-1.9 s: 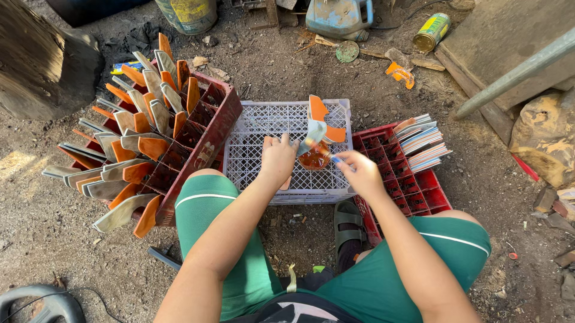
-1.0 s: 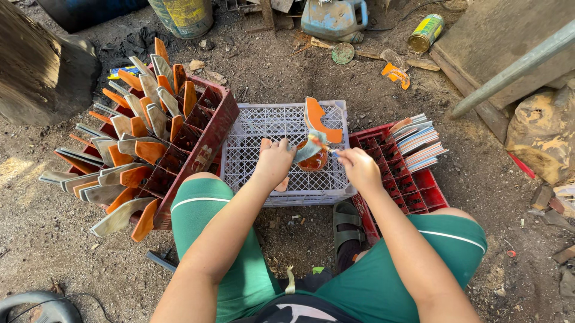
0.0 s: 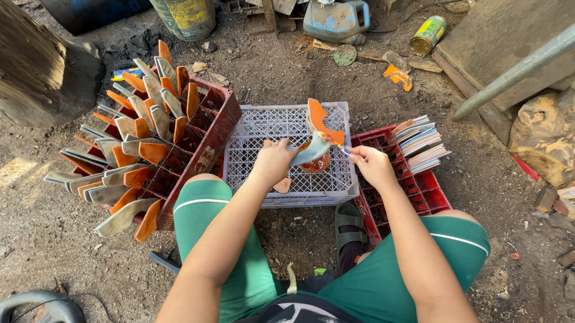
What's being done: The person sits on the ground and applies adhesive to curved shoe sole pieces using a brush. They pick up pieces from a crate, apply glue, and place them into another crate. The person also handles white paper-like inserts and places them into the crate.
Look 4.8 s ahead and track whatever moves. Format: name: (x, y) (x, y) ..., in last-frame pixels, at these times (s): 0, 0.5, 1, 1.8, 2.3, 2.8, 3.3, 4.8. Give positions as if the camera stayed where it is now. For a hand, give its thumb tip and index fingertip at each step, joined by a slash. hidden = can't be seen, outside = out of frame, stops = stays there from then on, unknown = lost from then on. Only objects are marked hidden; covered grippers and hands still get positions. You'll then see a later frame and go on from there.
blue and white toothbrush glue brush: (342, 148) (347, 146) (344, 147) (327, 156) (333, 156) (336, 149) (346, 156) (324, 161)
grey curved sole piece: (311, 153) (306, 148) (311, 153) (301, 146) (293, 149) (289, 159) (288, 156) (302, 165)
left hand: (285, 161)/(294, 152) (284, 162)/(292, 148) (283, 163)/(295, 150) (282, 161)/(288, 147) (291, 172)/(285, 155) (283, 162)/(297, 158) (282, 160)/(295, 152) (293, 165)/(309, 165)
right hand: (354, 155)/(352, 146) (353, 154)/(353, 146) (351, 153)/(349, 145) (336, 163)/(335, 156) (344, 161)/(343, 156) (349, 160)/(348, 155) (357, 162)/(356, 157) (333, 165)/(332, 160)

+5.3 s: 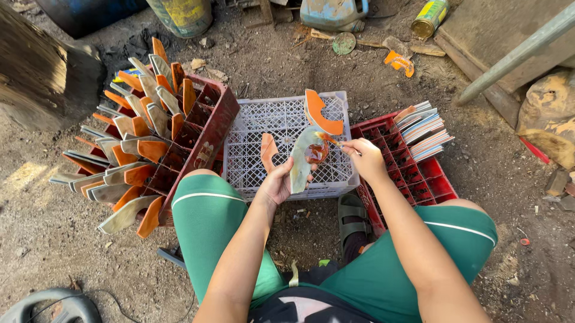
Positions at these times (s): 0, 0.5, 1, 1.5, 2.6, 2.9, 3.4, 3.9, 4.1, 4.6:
blue and white toothbrush glue brush: (340, 144) (335, 145) (330, 147) (325, 151) (326, 150) (333, 145) (333, 155) (366, 131) (335, 142) (339, 145)
grey curved sole piece: (299, 156) (296, 154) (300, 161) (289, 157) (297, 156) (293, 154) (285, 151) (287, 153) (290, 154) (294, 153)
left hand: (289, 158)/(306, 155) (287, 157)/(304, 155) (292, 165)/(309, 162) (280, 160)/(297, 156) (290, 160)/(305, 156) (286, 157)/(302, 155) (280, 153)/(292, 151) (282, 155)/(296, 153) (281, 155)/(298, 152) (284, 158)/(301, 155)
right hand: (341, 151)/(340, 146) (341, 151)/(341, 146) (339, 151)/(340, 146) (332, 154)/(337, 154) (332, 155)/(333, 150) (337, 151)/(337, 150) (340, 160)/(344, 158) (370, 140)/(373, 132) (341, 150)/(342, 144) (344, 152)/(347, 156)

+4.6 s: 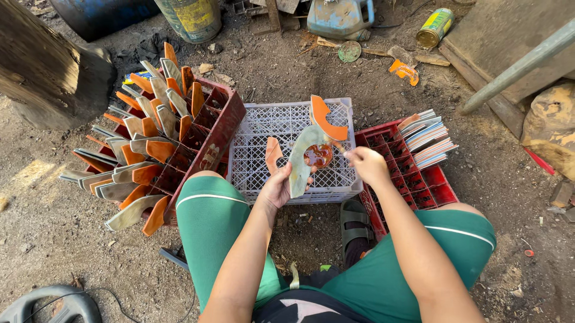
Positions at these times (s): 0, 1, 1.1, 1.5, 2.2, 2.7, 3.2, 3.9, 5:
blue and white toothbrush glue brush: (342, 150) (336, 147) (323, 160) (325, 158) (334, 154) (322, 165) (324, 177) (332, 153) (334, 162)
grey curved sole piece: (297, 157) (302, 164) (303, 165) (301, 164) (292, 159) (293, 156) (288, 157) (272, 149) (151, 52)
left hand: (287, 162)/(305, 159) (291, 165)/(310, 166) (291, 165)/(310, 165) (290, 165)/(310, 164) (281, 162)/(300, 158) (283, 162)/(304, 159) (278, 160)/(297, 156) (268, 152)/(280, 146) (186, 69)/(191, 42)
right hand: (347, 157)/(350, 160) (342, 153)/(341, 147) (335, 162)/(333, 155) (336, 160)/(335, 155) (341, 158)/(342, 152) (333, 167)/(332, 162) (334, 176)/(333, 169) (334, 156)/(339, 158) (287, 104)/(294, 92)

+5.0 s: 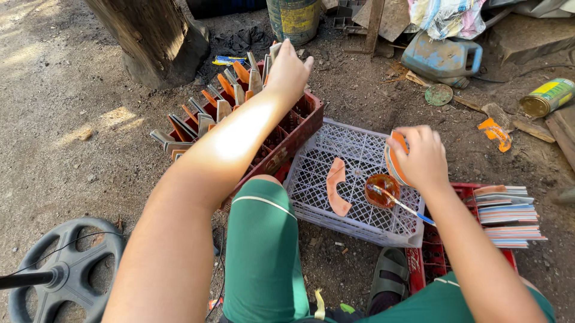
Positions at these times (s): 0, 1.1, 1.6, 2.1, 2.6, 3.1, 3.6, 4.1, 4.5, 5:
blue and white toothbrush glue brush: (402, 205) (402, 205) (402, 205) (402, 205) (402, 205) (402, 205) (402, 205) (402, 205) (402, 205) (391, 198)
grey curved sole piece: (274, 54) (286, 68) (287, 67) (294, 59) (298, 53) (288, 83) stops
left hand: (299, 78)/(313, 54) (270, 71)/(292, 64) (277, 71)/(300, 67) (289, 76)/(312, 76) (302, 83)/(316, 83) (273, 67)/(293, 57) (269, 70)/(287, 57) (270, 70)/(290, 53) (325, 116)/(330, 84) (348, 201)/(330, 188)
right hand: (390, 143)/(400, 133) (289, 48)/(295, 44) (292, 48)/(292, 45) (295, 49)/(298, 47) (300, 46)/(301, 45) (293, 57)/(295, 55) (289, 64)/(294, 59) (288, 57)/(291, 56) (358, 97)/(359, 92) (405, 206)/(410, 202)

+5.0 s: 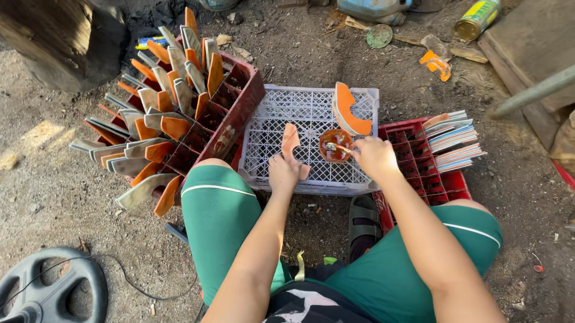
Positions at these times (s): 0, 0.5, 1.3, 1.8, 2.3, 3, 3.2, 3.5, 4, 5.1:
blue and white toothbrush glue brush: (346, 150) (346, 152) (356, 141) (355, 141) (354, 139) (334, 145) (349, 141) (355, 146) (342, 146) (348, 145)
orange curved sole piece: (288, 152) (290, 150) (301, 141) (312, 126) (321, 128) (319, 126) (319, 128) (321, 124) (327, 123) (322, 127)
left hand: (302, 163)/(281, 155) (296, 156)/(289, 153) (300, 148)/(301, 145) (307, 137)/(310, 132) (316, 136)/(319, 133) (311, 135)/(314, 138) (312, 137)/(316, 136) (310, 135)/(311, 139) (310, 132)/(320, 134) (299, 124)/(315, 140)
right hand: (353, 153)/(357, 148) (355, 158)/(356, 154) (365, 149)/(366, 141) (360, 154)/(362, 144) (355, 153)/(355, 146) (355, 151)/(353, 143) (356, 150)/(357, 142) (361, 152)/(360, 146) (352, 152)/(352, 144) (360, 153)/(355, 146)

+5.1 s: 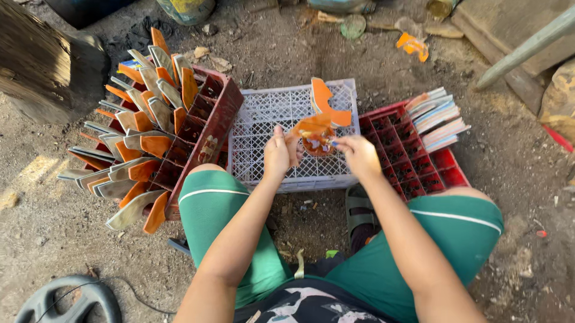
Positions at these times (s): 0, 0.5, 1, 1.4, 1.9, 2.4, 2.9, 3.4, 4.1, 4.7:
blue and white toothbrush glue brush: (331, 143) (334, 148) (340, 139) (342, 137) (338, 146) (335, 144) (345, 138) (349, 136) (351, 142) (353, 132)
orange curved sole piece: (301, 128) (287, 126) (295, 131) (299, 129) (297, 125) (295, 131) (292, 132) (315, 128) (309, 125) (306, 129)
left hand: (276, 128)/(296, 142) (267, 132)/(283, 133) (275, 130)/(291, 141) (283, 130)/(295, 137) (275, 128)/(292, 134) (287, 155)/(279, 137) (279, 150)/(279, 135) (299, 147)/(297, 133) (290, 144)/(290, 130) (286, 144)/(287, 135)
right hand: (341, 148)/(334, 143) (345, 152)/(341, 148) (348, 146)/(350, 139) (346, 145)/(347, 140) (347, 153)/(344, 150) (346, 150)/(346, 146) (353, 145)/(354, 140) (350, 145)/(350, 140) (359, 147)/(358, 143) (360, 143)/(359, 136)

